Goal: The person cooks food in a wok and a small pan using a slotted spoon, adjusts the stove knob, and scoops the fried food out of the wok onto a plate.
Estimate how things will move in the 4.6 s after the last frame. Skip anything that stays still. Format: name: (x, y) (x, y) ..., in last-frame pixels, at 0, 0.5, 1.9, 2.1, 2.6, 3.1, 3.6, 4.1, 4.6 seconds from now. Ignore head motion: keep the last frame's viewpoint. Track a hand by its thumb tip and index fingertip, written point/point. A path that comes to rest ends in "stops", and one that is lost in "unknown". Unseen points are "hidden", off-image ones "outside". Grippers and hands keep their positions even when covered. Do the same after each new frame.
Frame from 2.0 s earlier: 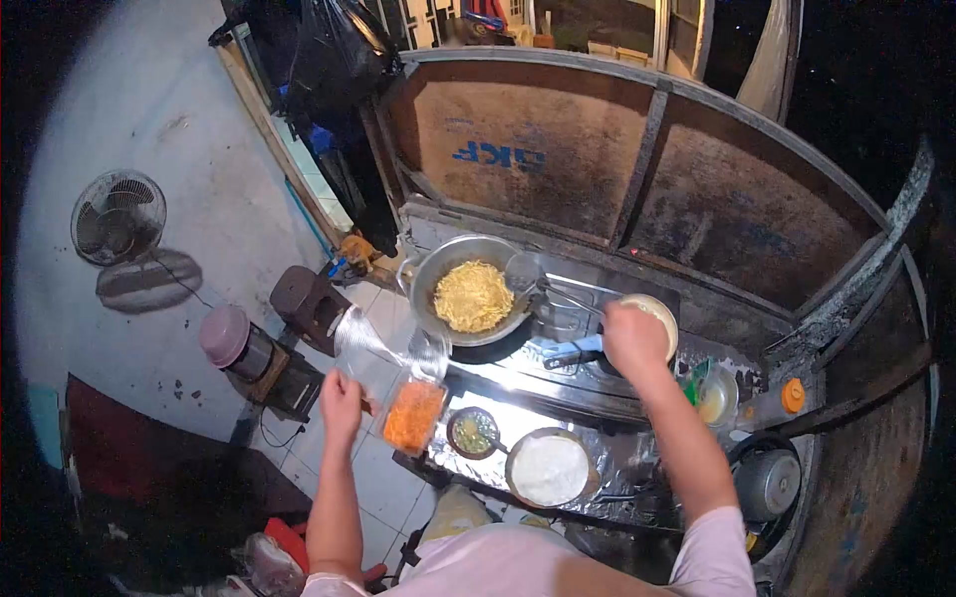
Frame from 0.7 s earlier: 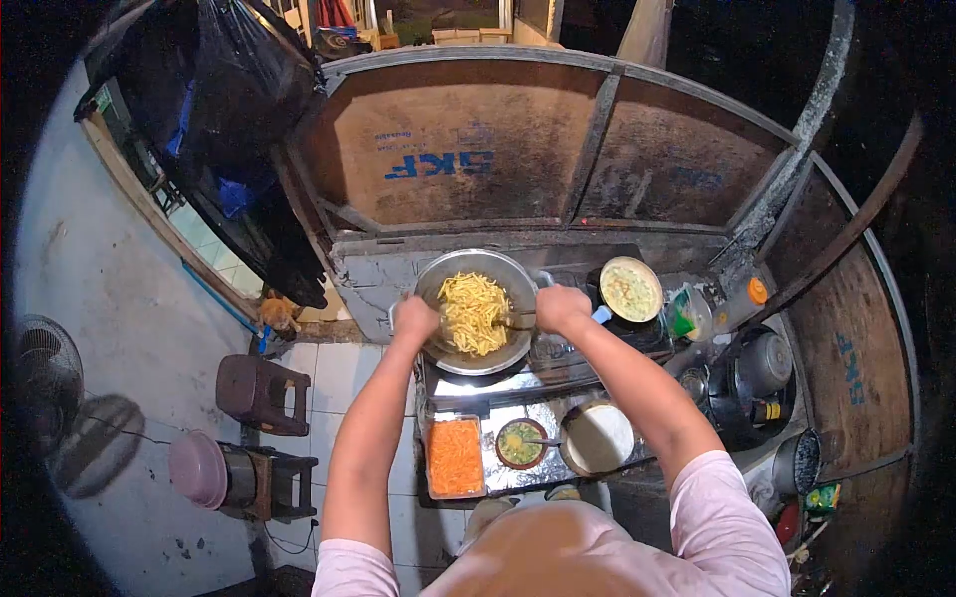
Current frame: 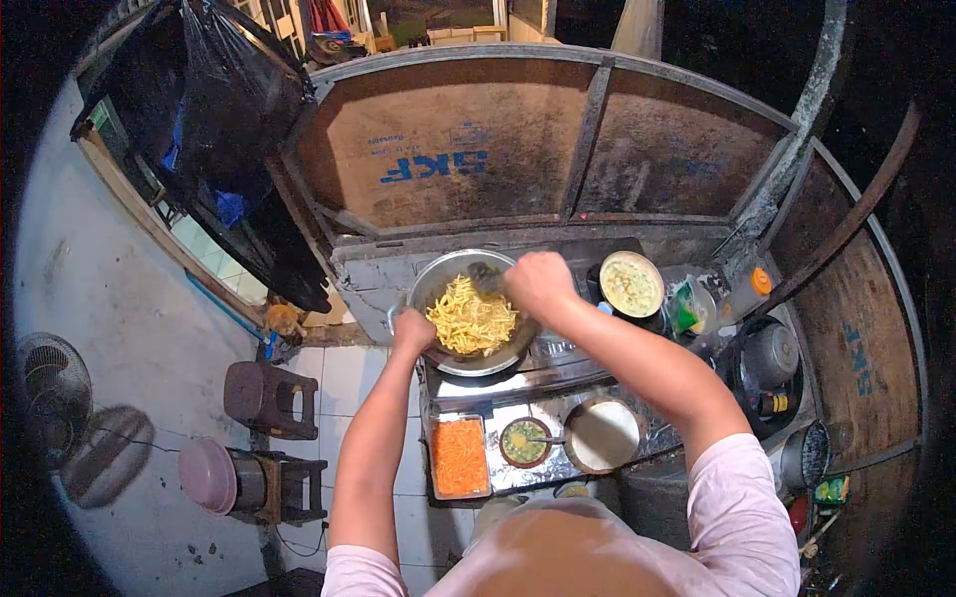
metal slotted spoon: (490, 279) (494, 273) (503, 315) (518, 301) (508, 294) (506, 291) (505, 287) (503, 283) (518, 260)
round metal strainer: (456, 327) (455, 323) (464, 322) (465, 322) (469, 319) (462, 319) (472, 320) stops
left hand: (424, 322)/(413, 316) (424, 324)/(415, 319) (441, 323)/(418, 308) (439, 328)/(416, 315) (444, 326)/(433, 320) (444, 327)/(451, 325) (440, 324)/(427, 315) (441, 325)/(427, 314) (443, 331)/(435, 319)
right hand: (521, 285)/(525, 288) (529, 263)/(529, 265) (511, 290)/(515, 282) (546, 294)/(546, 295) (530, 302)/(532, 305) (501, 319)/(506, 321) (525, 289)/(527, 284) (520, 290)/(522, 290) (549, 258)/(552, 263)

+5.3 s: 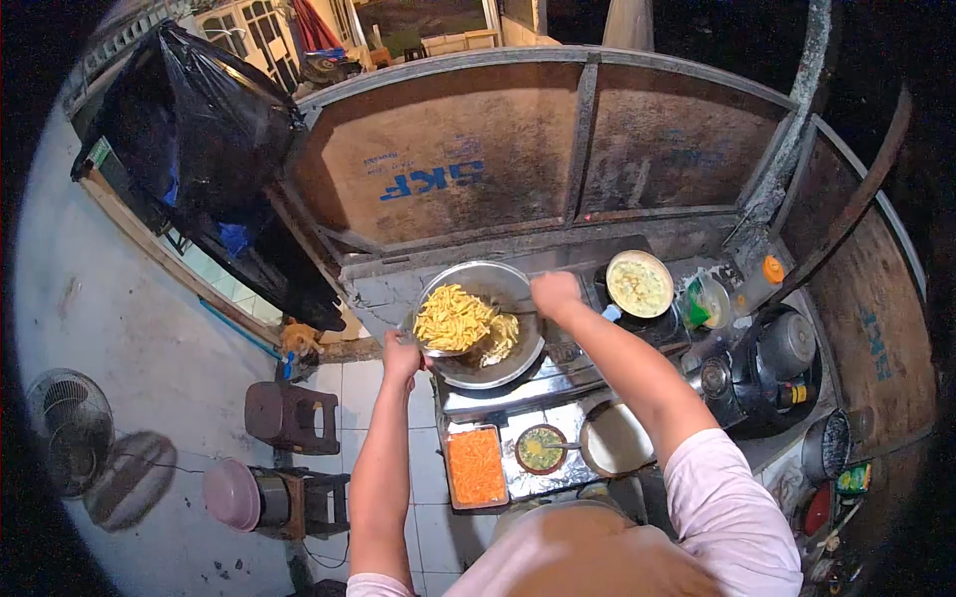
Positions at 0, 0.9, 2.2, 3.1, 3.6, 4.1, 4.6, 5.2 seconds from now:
metal slotted spoon: (506, 310) (504, 357) (518, 296) (522, 307) (512, 344) (499, 352) (494, 358) (517, 272)
round metal strainer: (450, 327) (443, 309) (447, 314) (440, 299) (441, 296) (442, 301) (443, 303) (449, 314)
batch of yellow fried sticks: (453, 319) (444, 300) (448, 306) (440, 288) (442, 287) (443, 292) (444, 295) (450, 306)
left hand: (417, 346)/(404, 332) (405, 333)/(394, 317) (413, 342)/(401, 324) (406, 330)/(393, 311) (406, 326)/(393, 307) (409, 331)/(396, 311) (409, 333)/(398, 314) (417, 340)/(403, 325)
right hand: (540, 292)/(541, 293) (566, 367)/(572, 366) (603, 285)/(611, 281) (570, 317)/(574, 319) (574, 339)/(578, 336) (567, 344)/(561, 338) (562, 338)/(562, 334) (599, 262)/(601, 256)

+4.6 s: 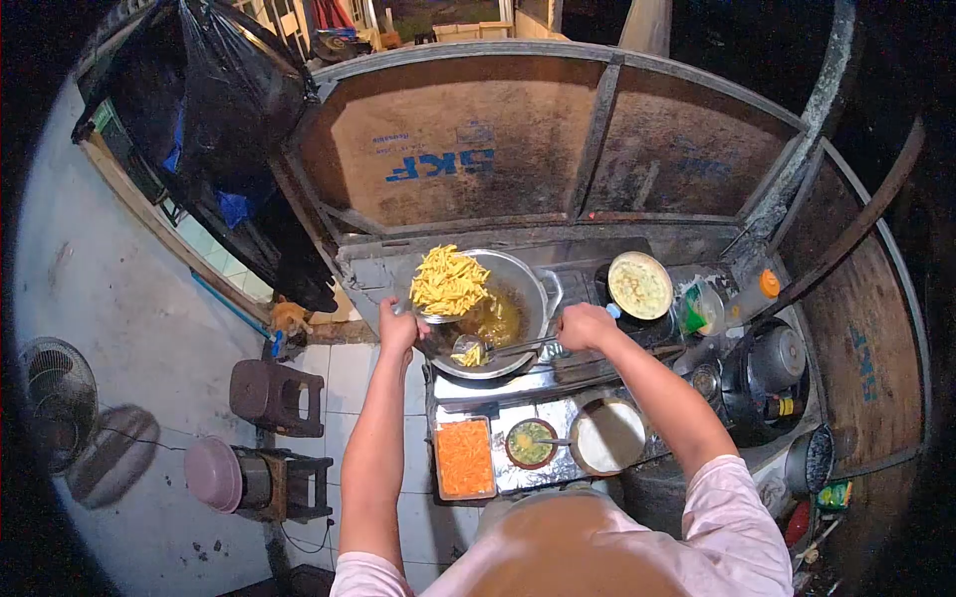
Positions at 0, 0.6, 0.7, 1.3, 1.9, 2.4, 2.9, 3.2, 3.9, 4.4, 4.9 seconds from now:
metal slotted spoon: (496, 349) (529, 264) (508, 263) (472, 262) (522, 287) (509, 312) (509, 336) (487, 338) (493, 356) (496, 360) (546, 270)
round metal strainer: (447, 290) (452, 301) (458, 302) (463, 302) (449, 282) (445, 277) (442, 284) (443, 285) (444, 290) (444, 294) (447, 299)
batch of yellow fried sticks: (448, 282) (453, 294) (460, 296) (465, 294) (449, 272) (447, 268) (444, 275) (444, 275) (446, 281) (446, 285) (449, 292)
right hand: (567, 333)/(566, 330) (613, 260)/(614, 255) (596, 258)/(598, 253) (560, 290)/(553, 278) (577, 319)/(579, 318) (556, 323)/(558, 323) (555, 348)/(549, 344) (549, 360)/(548, 358) (567, 378)/(553, 369) (571, 366)/(560, 359) (629, 282)/(624, 278)

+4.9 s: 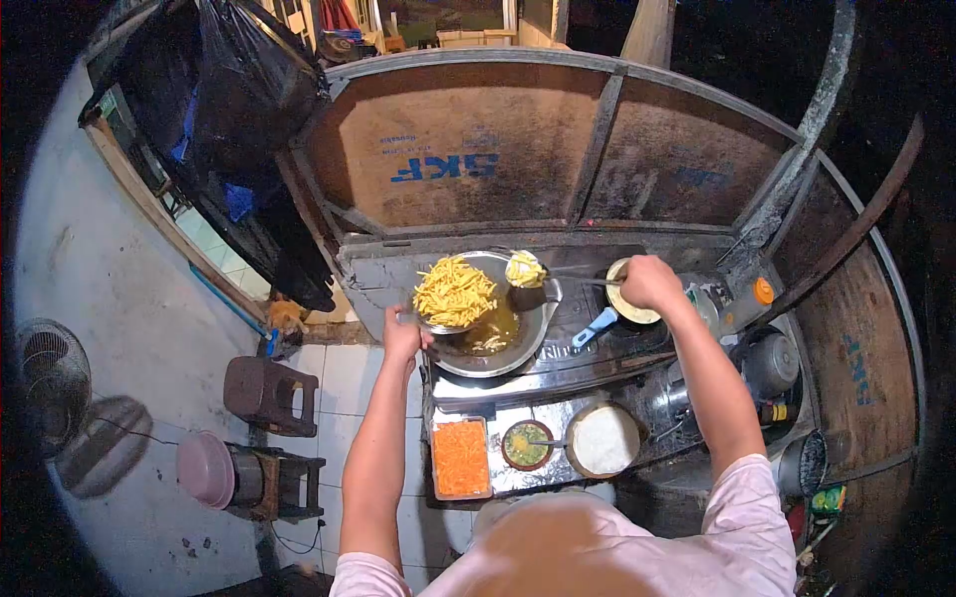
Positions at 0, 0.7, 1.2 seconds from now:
metal slotted spoon: (550, 273) (480, 259) (485, 257)
round metal strainer: (451, 300) (469, 302) (471, 303)
batch of yellow fried sticks: (453, 293) (471, 294) (472, 294)
right hand: (630, 286)/(624, 282) (565, 280)/(559, 270) (572, 273)/(561, 259)

